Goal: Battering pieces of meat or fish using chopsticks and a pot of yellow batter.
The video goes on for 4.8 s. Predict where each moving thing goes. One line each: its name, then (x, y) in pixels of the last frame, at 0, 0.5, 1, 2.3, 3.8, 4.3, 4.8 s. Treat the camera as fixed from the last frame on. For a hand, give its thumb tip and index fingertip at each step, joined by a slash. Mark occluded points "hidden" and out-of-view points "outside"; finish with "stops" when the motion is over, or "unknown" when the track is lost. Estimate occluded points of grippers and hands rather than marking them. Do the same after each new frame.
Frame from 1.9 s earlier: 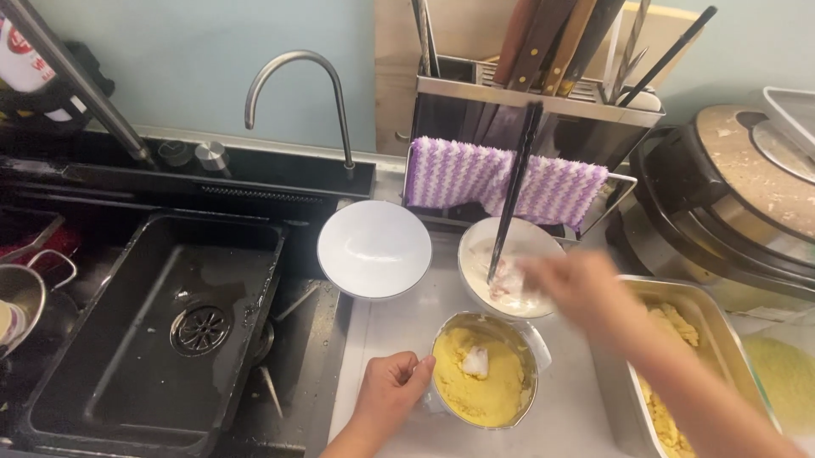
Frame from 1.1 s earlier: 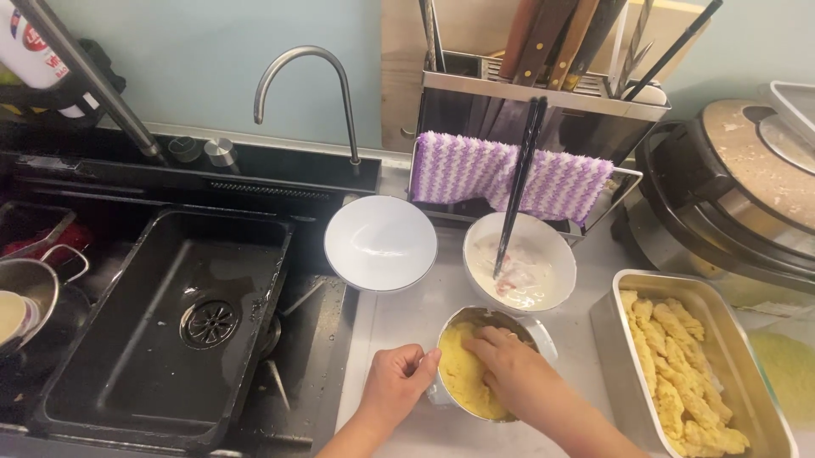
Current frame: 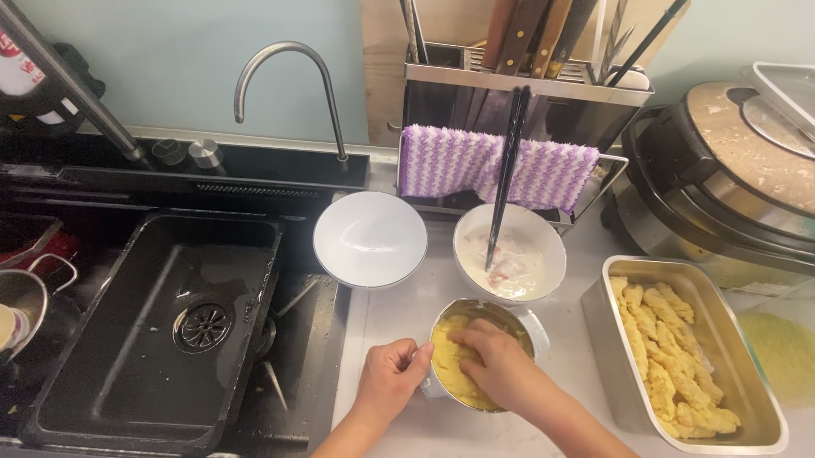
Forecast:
pair of black chopsticks: (507, 176) (507, 176) (507, 176) (507, 176) (507, 176) (563, 216) (604, 287)
right hand: (466, 365)/(453, 333) (460, 364)/(454, 326) (466, 361)/(452, 336) (471, 353)/(457, 323) (607, 216)/(593, 214) (543, 188)/(543, 226) (568, 290)/(563, 288)

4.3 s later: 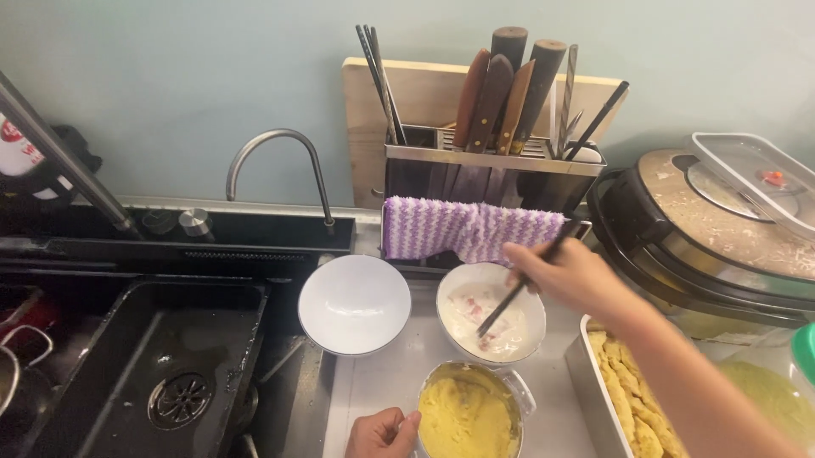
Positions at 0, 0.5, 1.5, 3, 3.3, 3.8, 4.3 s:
pair of black chopsticks: (528, 276) (568, 344) (586, 329) (601, 325) (655, 325) (682, 321) (585, 397)
strip of meat: hidden hidden (469, 310) (473, 298) (519, 294) (526, 288) (463, 414)
right hand: (508, 252)/(512, 285) (536, 348)/(533, 345) (619, 302)/(582, 322) (622, 302)/(587, 322) (676, 293)/(638, 316) (698, 289)/(655, 315) (570, 383)/(561, 396)

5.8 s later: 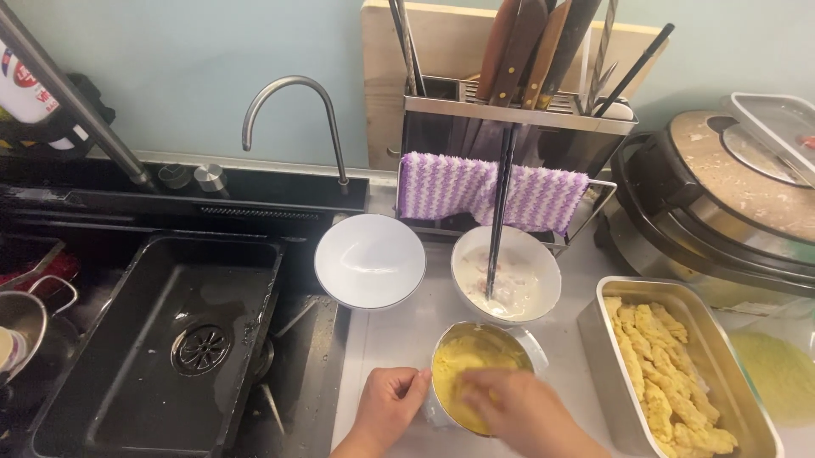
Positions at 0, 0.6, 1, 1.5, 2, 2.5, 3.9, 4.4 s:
strip of meat: hidden hidden hidden hidden (454, 370) (458, 365) (458, 363) (476, 365)
left hand: (427, 375)/(410, 403) (427, 376)/(413, 403) (428, 375)/(411, 403) (428, 374)/(410, 402) (429, 375)/(410, 405) (429, 376)/(412, 405) (430, 377)/(412, 407) (419, 377)/(424, 389)
right hand: (465, 406)/(457, 389) (464, 391)/(460, 342) (463, 385)/(454, 353) (462, 378)/(456, 337) (460, 385)/(451, 356) (464, 381)/(455, 347) (469, 379)/(464, 352) (473, 378)/(462, 358)

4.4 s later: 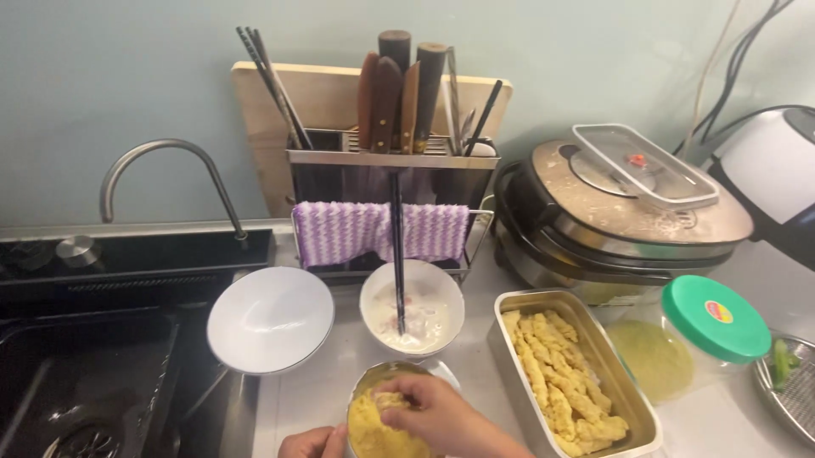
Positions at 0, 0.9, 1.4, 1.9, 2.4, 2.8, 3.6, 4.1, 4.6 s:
pair of black chopsticks: (397, 252) (397, 252) (397, 252) (397, 252) (397, 252) (401, 253) (446, 309) (486, 292) (465, 297)
strip of meat: (388, 402) (463, 350) hidden hidden hidden hidden hidden hidden hidden
left hand: (342, 427)/(349, 438) (334, 429)/(344, 441) (341, 431)/(351, 448) (343, 428)/(341, 457) (345, 428)/outside (345, 428)/outside (342, 427)/outside (344, 430)/outside (344, 428)/outside
right hand: (385, 416)/(376, 397) (468, 353)/(451, 324) (527, 341)/(534, 326) (392, 398)/(387, 393) (391, 334)/(419, 353) (397, 263)/(407, 267) (422, 310)/(422, 314) (503, 263)/(480, 285) (450, 286)/(445, 294)

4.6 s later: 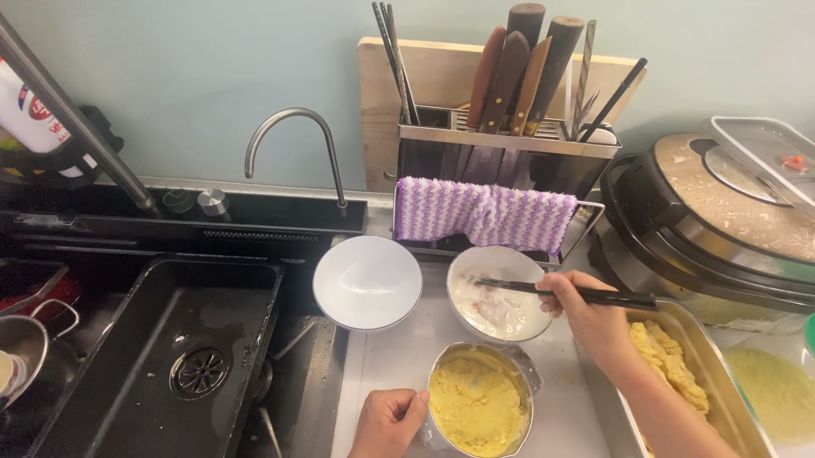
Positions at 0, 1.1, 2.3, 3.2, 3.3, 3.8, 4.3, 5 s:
pair of black chopsticks: (567, 293) (681, 302) (586, 344) (680, 311) (679, 312) (690, 311) (592, 372) (508, 237)
strip of meat: (471, 280) (537, 275) (496, 300) (531, 277) (543, 283) (544, 274) (473, 395) (459, 388)
right hand: (551, 279)/(541, 286) (713, 273)/(672, 293) (550, 345)/(548, 328) (708, 280)/(664, 297) (704, 281)/(664, 299) (710, 280)/(667, 298) (582, 348)/(567, 366) (493, 211)/(503, 246)

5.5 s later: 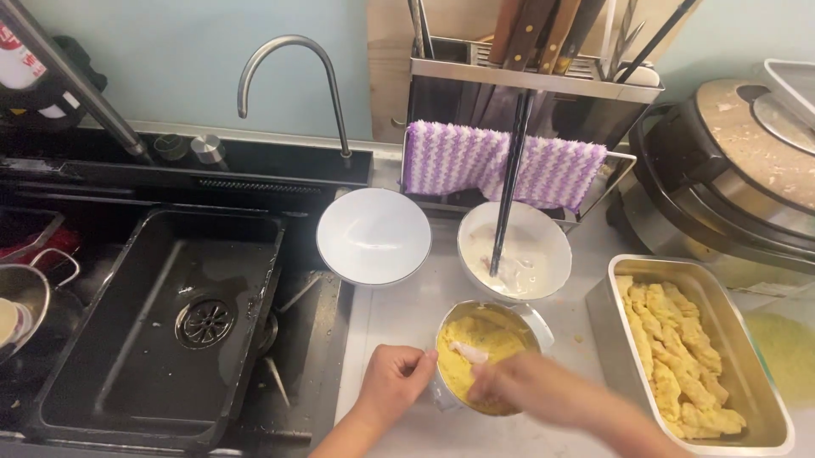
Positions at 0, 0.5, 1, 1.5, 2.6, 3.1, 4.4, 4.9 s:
right hand: (479, 373)/(478, 401) (480, 360)/(480, 324) (467, 375)/(459, 340) (462, 368)/(458, 328) (467, 368)/(457, 340) (470, 366)/(458, 328) (464, 366)/(454, 342) (684, 330)/(660, 316)

